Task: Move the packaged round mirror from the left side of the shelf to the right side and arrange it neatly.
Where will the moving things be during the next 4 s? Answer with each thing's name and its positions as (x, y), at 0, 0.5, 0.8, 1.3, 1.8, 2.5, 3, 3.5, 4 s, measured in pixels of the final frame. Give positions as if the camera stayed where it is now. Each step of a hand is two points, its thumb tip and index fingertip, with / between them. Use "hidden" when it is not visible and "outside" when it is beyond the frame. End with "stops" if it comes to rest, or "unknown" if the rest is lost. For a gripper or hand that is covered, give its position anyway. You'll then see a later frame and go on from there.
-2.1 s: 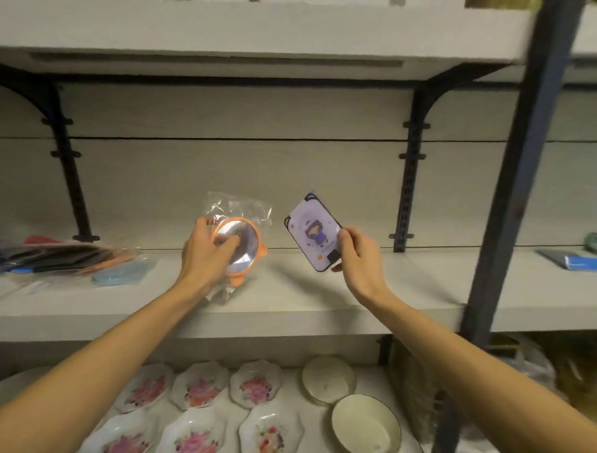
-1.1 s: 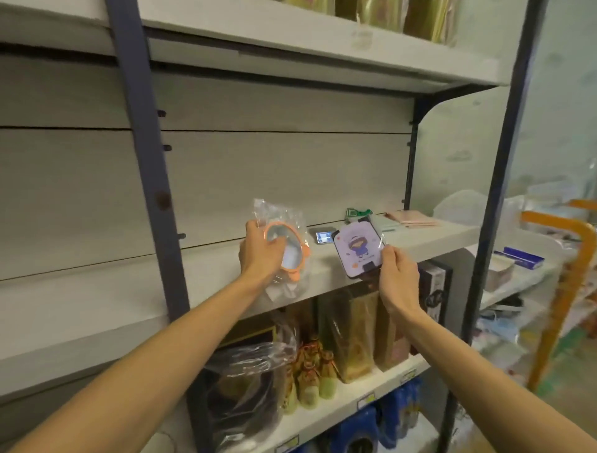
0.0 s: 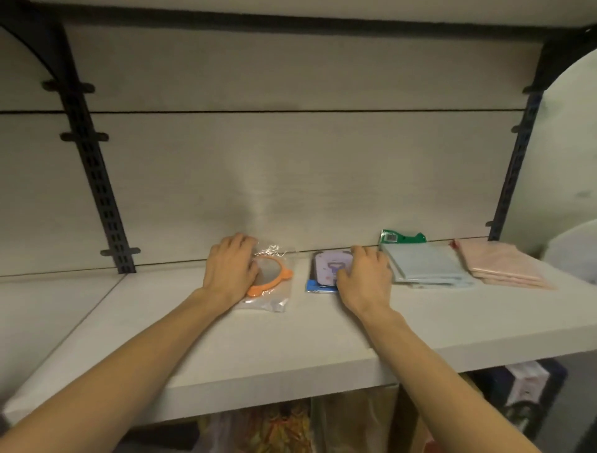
orange round mirror in clear bag: (265, 274) (254, 279) stops
left hand: (250, 268)/(251, 250) (203, 261)/(194, 249) outside outside outside outside outside outside outside
right hand: (346, 268)/(353, 253) (312, 250)/(318, 224) (122, 240)/(148, 182) outside outside outside outside outside outside

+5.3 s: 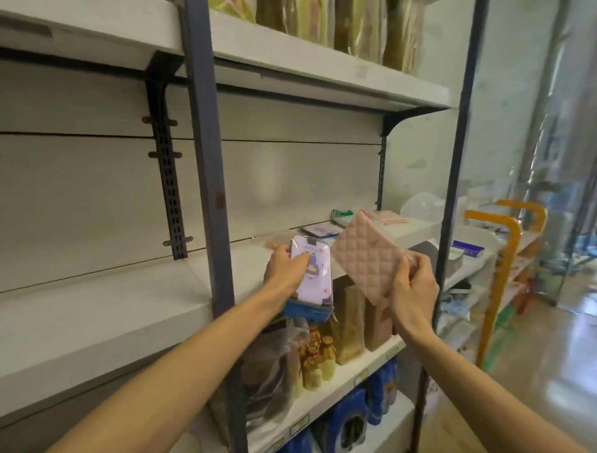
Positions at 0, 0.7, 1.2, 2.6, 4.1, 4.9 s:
purple cartoon rectangular mirror: (312, 271) (317, 227) stops
pink quilted square mirror: (368, 257) (378, 217) (384, 204) (386, 214) stops
left hand: (307, 259)/(303, 251) (318, 228)/(317, 220) (342, 210)/(339, 204) (286, 216)/(275, 202) unknown
right hand: (405, 255)/(398, 256) (395, 216)/(397, 213) (399, 203)/(399, 198) (306, 206)/(311, 183) outside outside

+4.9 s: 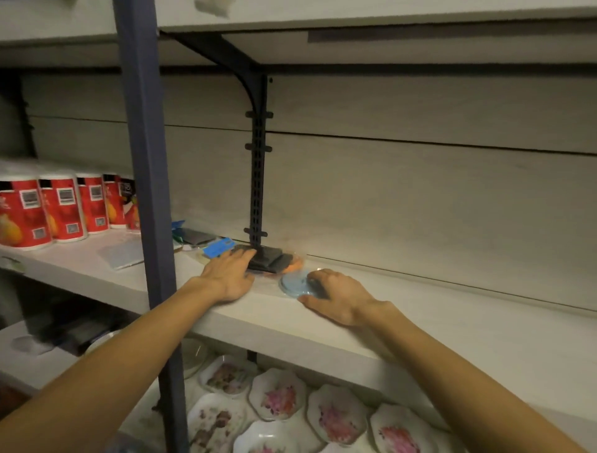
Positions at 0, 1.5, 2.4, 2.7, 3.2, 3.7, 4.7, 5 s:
purple cartoon rectangular mirror: (261, 254) (382, 236) outside outside outside outside outside outside
blue round mirror in clear bag: (301, 284) (525, 281) hidden hidden hidden outside outside outside
left hand: (252, 274)/(254, 248) (366, 210)/(365, 230) outside outside outside outside outside outside
right hand: (302, 296)/(311, 278) (585, 271)/(544, 280) unknown

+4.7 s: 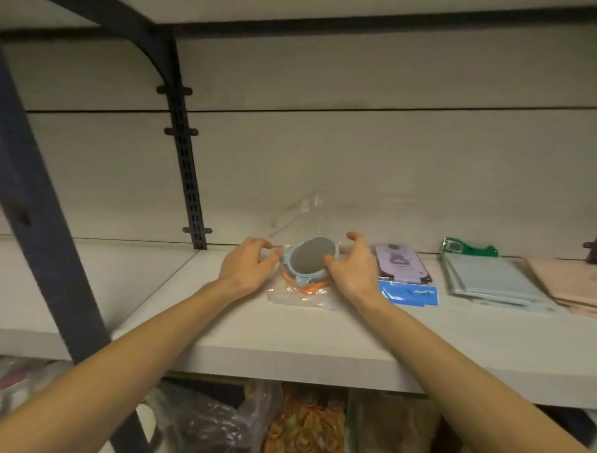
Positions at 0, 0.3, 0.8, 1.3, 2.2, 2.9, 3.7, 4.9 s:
left hand: (280, 251)/(272, 250) (265, 262)/(258, 240) (41, 293)/(40, 233) outside outside outside outside outside
right hand: (327, 258)/(348, 234) (316, 268)/(330, 241) (111, 233)/(135, 185) outside outside outside outside outside

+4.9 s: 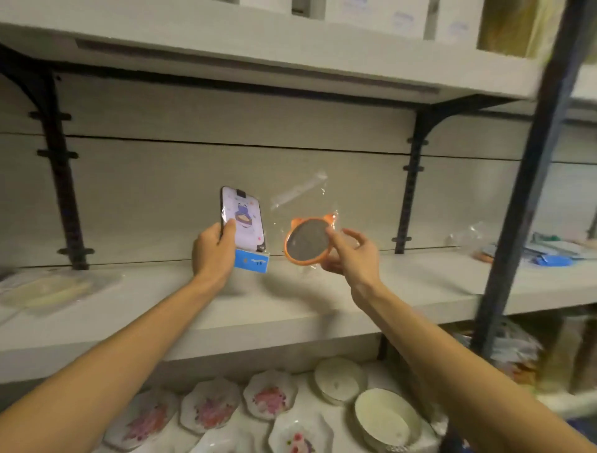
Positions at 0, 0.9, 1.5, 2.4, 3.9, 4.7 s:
purple cartoon rectangular mirror: (243, 222) (563, 291) (546, 243) (540, 245) (540, 245) hidden
orange round mirror in clear bag: (309, 240) outside outside (576, 224) (577, 246) hidden
left hand: (232, 221)/(223, 243) (552, 277)/(548, 285) (550, 232)/(538, 244) (523, 223)/(510, 223) (537, 228)/(528, 211) (268, 364)/(231, 330)
right hand: (326, 230)/(338, 231) outside outside (593, 221)/(582, 221) (540, 223)/(543, 201) (352, 312)/(336, 272)

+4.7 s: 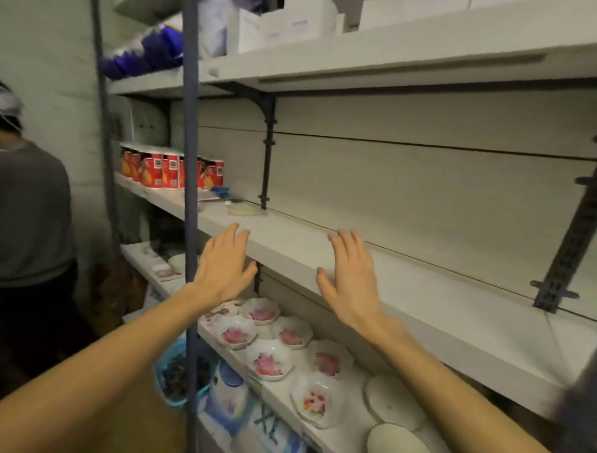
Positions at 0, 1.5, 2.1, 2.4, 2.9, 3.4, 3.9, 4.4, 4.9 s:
pale green footprint mirror: (207, 195) (207, 195) (207, 195) (205, 192) (201, 181) (182, 160) (142, 131) (276, 167) (491, 262)
purple cartoon rectangular mirror: hidden (184, 178) (204, 186) (212, 189) (223, 194) (203, 165) (165, 127) (312, 167) outside
left hand: (256, 263)/(248, 234) (166, 198)/(166, 181) (193, 202)/(199, 191) (192, 193)/(194, 189) (190, 181)/(190, 182) (173, 168)/(176, 169) (136, 144)/(136, 135) (251, 177)/(253, 170) (446, 264)/(457, 232)
right hand: (322, 268)/(333, 237) (169, 207)/(171, 187) (204, 203)/(217, 196) (215, 202)/(226, 192) (224, 198)/(230, 198) (201, 169)/(204, 177) (162, 142)/(165, 139) (296, 182)/(303, 180) outside

